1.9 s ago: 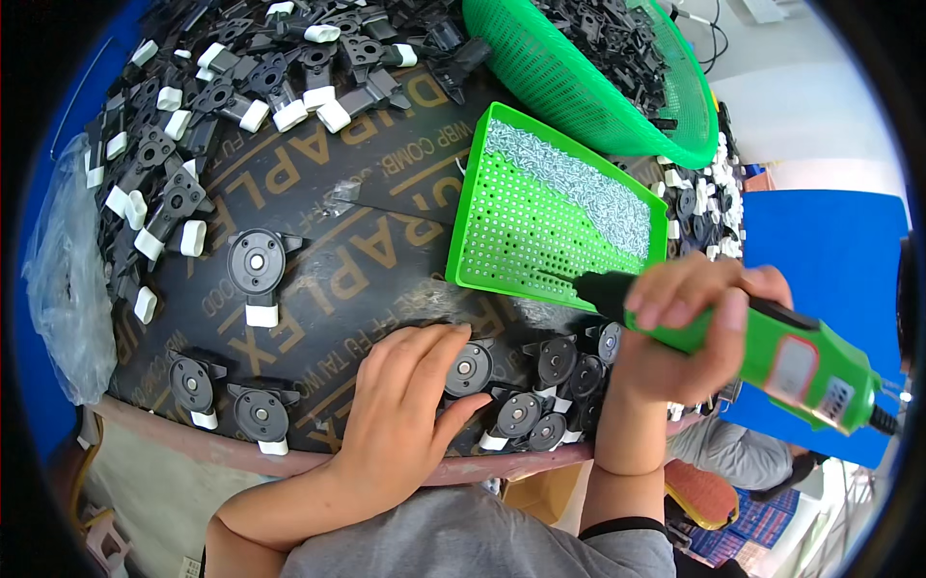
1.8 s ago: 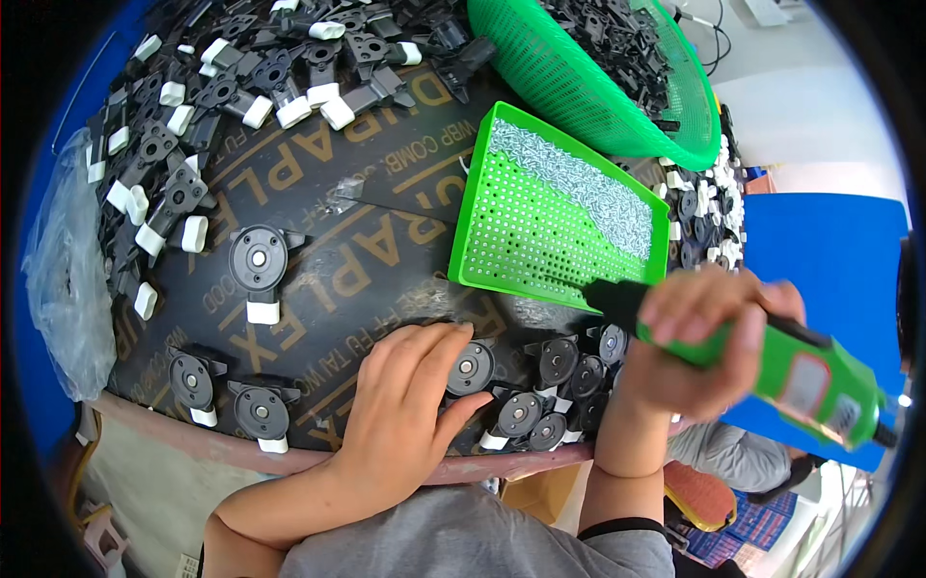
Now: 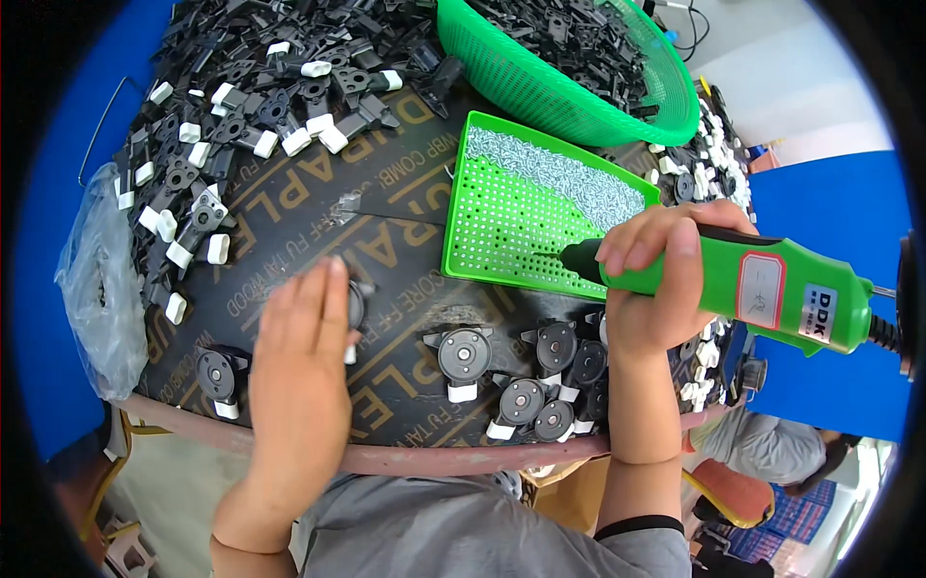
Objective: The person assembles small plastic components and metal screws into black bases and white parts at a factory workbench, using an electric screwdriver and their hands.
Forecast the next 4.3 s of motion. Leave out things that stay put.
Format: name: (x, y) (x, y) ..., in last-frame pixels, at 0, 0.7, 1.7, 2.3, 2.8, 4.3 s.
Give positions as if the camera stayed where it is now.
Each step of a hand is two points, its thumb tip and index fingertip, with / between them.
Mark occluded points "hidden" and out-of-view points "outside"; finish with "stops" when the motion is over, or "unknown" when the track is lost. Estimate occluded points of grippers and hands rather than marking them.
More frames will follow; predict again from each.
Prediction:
green electric screwdriver: (731, 277) (724, 277) (595, 495) (719, 280) (709, 257) (584, 493)
black round assembly with white tab: (347, 305) (422, 368) (450, 375) (451, 373) stops
left hand: (335, 337)/(328, 264) (436, 396)/(419, 338) (461, 402)/(447, 343) (474, 416)/(444, 331) (464, 404)/(442, 338) (461, 399)/(439, 339)
right hand: (680, 220)/(702, 201) (700, 237)/(711, 194) (536, 516)/(603, 450) (697, 227)/(709, 190) (680, 210)/(686, 178) (527, 473)/(582, 407)

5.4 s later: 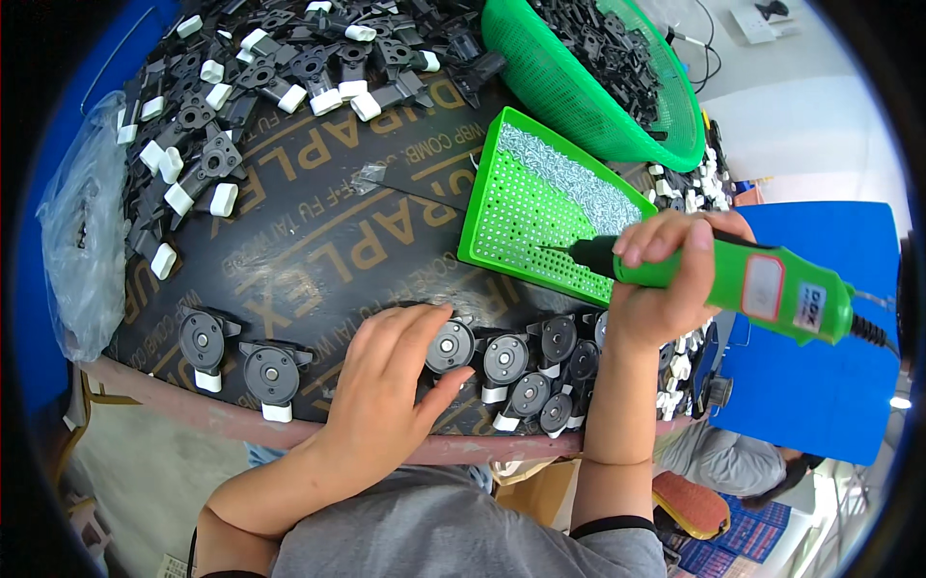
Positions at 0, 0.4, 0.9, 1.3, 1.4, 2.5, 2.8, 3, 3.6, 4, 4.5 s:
green electric screwdriver: (723, 275) (674, 484) (654, 466) (647, 467) (643, 461) (673, 455) (670, 453) (664, 457) (633, 476) (680, 494) (748, 291)
left hand: (457, 374)/(446, 309) (460, 376)/(450, 307) (462, 380)/(454, 308) (458, 380)/(456, 309) (458, 380)/(456, 309) (457, 386)/(459, 357) (455, 386)/(459, 364) (454, 389)/(461, 357) (457, 383)/(463, 313) (465, 393)/(464, 317) (298, 406)/(277, 342)
right hand: (705, 230)/(717, 204) (669, 511)/(718, 452) (614, 496)/(675, 440) (607, 496)/(668, 440) (608, 490)/(668, 433) (693, 498)/(746, 433) (685, 508)/(737, 442) (669, 506)/(727, 440) (567, 533)/(630, 472) (648, 525)/(710, 451) (725, 236)/(738, 216)

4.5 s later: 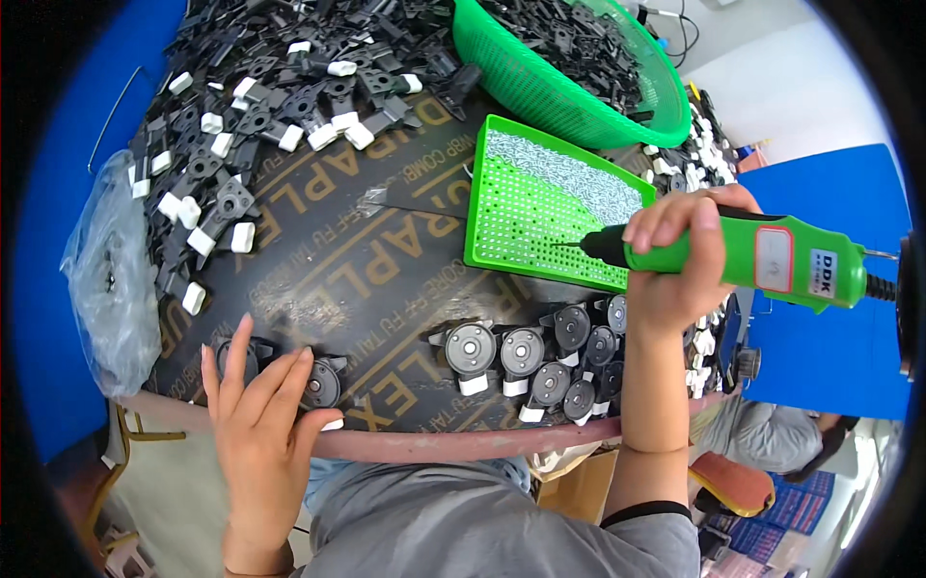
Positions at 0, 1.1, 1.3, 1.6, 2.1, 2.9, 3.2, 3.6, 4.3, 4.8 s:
green electric screwdriver: (738, 253) (605, 492) (605, 476) (610, 467) (712, 224) (606, 474) (573, 479) (589, 446) (702, 235) (603, 497)
black round assembly with white tab: (317, 384) (446, 383) (447, 383) (447, 383) (446, 382) (447, 382) (446, 380) (437, 380) (442, 379) (446, 378)
left hand: (330, 417)/(305, 361) (459, 408)/(448, 357) stops
right hand: (704, 202)/(715, 180) (569, 561)/(624, 524) (541, 504)/(606, 453) (512, 505)/(561, 465) (680, 189)/(695, 156) (627, 538)/(679, 460) (472, 492)/(524, 459) (572, 492)/(612, 420) (676, 195)/(688, 161) (576, 569)/(626, 504)

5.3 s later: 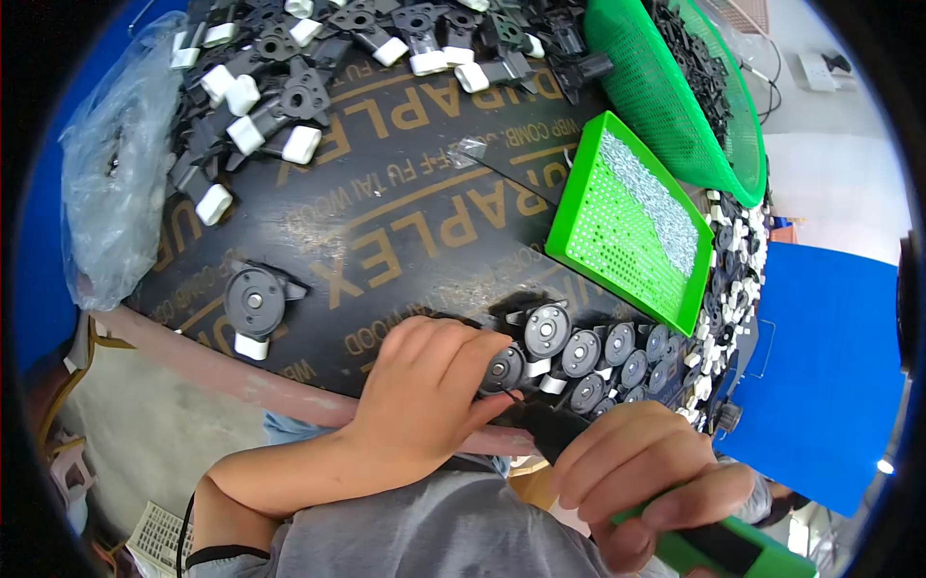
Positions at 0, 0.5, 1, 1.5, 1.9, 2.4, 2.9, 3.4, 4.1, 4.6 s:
green electric screwdriver: (668, 513) (798, 383) (784, 301) (801, 372) (717, 465) (752, 444) (784, 302) (777, 455) (708, 478) (788, 312)
black round assembly with white tab: (499, 367) (524, 376) stops
black round assembly with white tab: (255, 301) (322, 310) (377, 316) (475, 339) stops
left hand: (499, 400)/(503, 340) (341, 383)/(314, 256) (370, 351)/(378, 271) (478, 369)/(482, 305) (482, 371)/(486, 304) (479, 376)/(481, 310) (481, 387)/(476, 302) (478, 380)/(481, 306) (475, 380)/(487, 308) (481, 378)/(477, 308)
right hand: (611, 577)/(654, 527) (825, 358)/(841, 319) (765, 253)/(779, 235) (821, 349)/(838, 309) (652, 505)/(727, 444) (707, 467)/(767, 416) (760, 254)/(774, 228) (802, 487)/(848, 434) (582, 507)/(684, 438) (784, 272)/(789, 239)

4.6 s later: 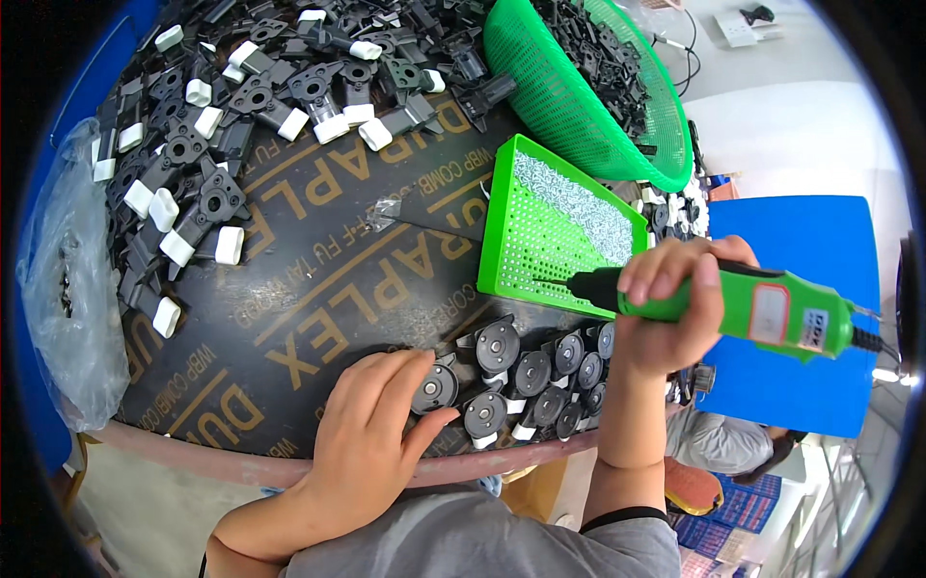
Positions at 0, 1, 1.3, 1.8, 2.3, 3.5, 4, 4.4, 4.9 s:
green electric screwdriver: (726, 303) (645, 500) (648, 500) (633, 508) (657, 488) (664, 517) (664, 518) (654, 518) (625, 512)
left hand: (445, 416)/(424, 357) (445, 418)/(437, 353) (443, 419)/(436, 354) (440, 411)/(432, 352) (441, 420)/(438, 374) (434, 435)/(448, 438) (449, 445)/(463, 409) (449, 443)/(463, 381) (438, 419)/(427, 331)
right hand: (717, 266)/(719, 231) (601, 555)/(648, 514) (589, 553)/(639, 506) (578, 554)/(628, 520) (636, 545)/(686, 496) (714, 571)/(738, 540) (712, 572)/(730, 544) (688, 571)/(717, 540) (578, 575)/(619, 536)

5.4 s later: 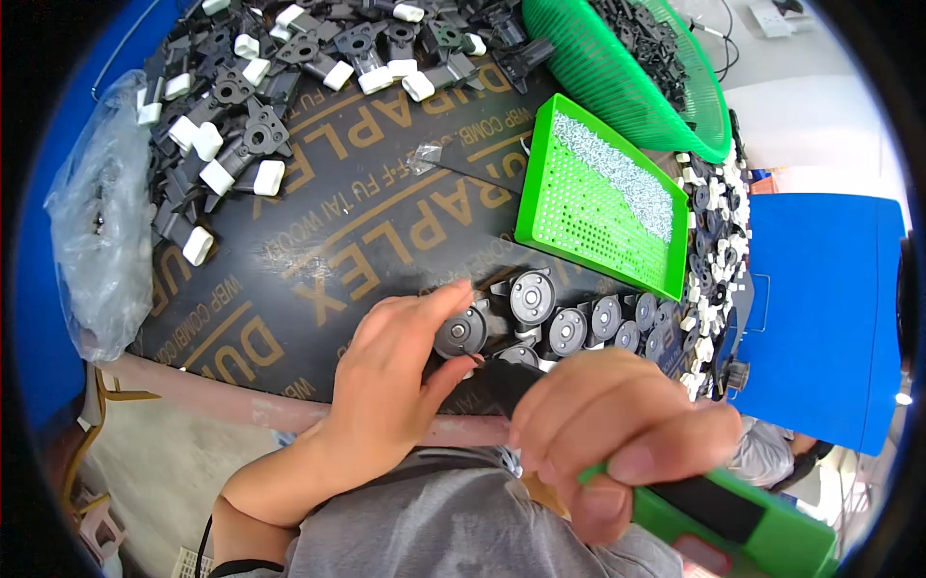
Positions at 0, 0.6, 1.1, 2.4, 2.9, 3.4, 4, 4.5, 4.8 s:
green electric screwdriver: (658, 484) (771, 313) (800, 347) stops
black round assembly with white tab: (459, 331) (428, 307) (481, 365) hidden hidden hidden hidden hidden hidden
bunch of black and white assemblies: hidden (579, 366) (555, 361) (607, 443) hidden hidden hidden hidden hidden
bunch of black and white assemblies: hidden hidden hidden (566, 280) (566, 280) (560, 290) (643, 449) hidden hidden
black round assembly with white tab: hidden hidden hidden hidden hidden hidden (604, 348) (604, 348) (638, 407)
left hand: (457, 365)/(462, 281) (427, 332)/(427, 267) (488, 395)/(529, 291) (592, 460)/(616, 423) (567, 446)/(612, 408) (542, 327)/(581, 267) (628, 464)/(665, 466) (612, 412)/(641, 400) (595, 417)/(634, 401)
right hand: (560, 510)/(637, 454) (782, 335)/(793, 315) (539, 384)/(615, 321) (603, 445)/(618, 431) (619, 407)/(652, 391) (560, 308)/(597, 268) (630, 462)/(655, 447) (596, 413)/(615, 403) (629, 435)/(646, 419)

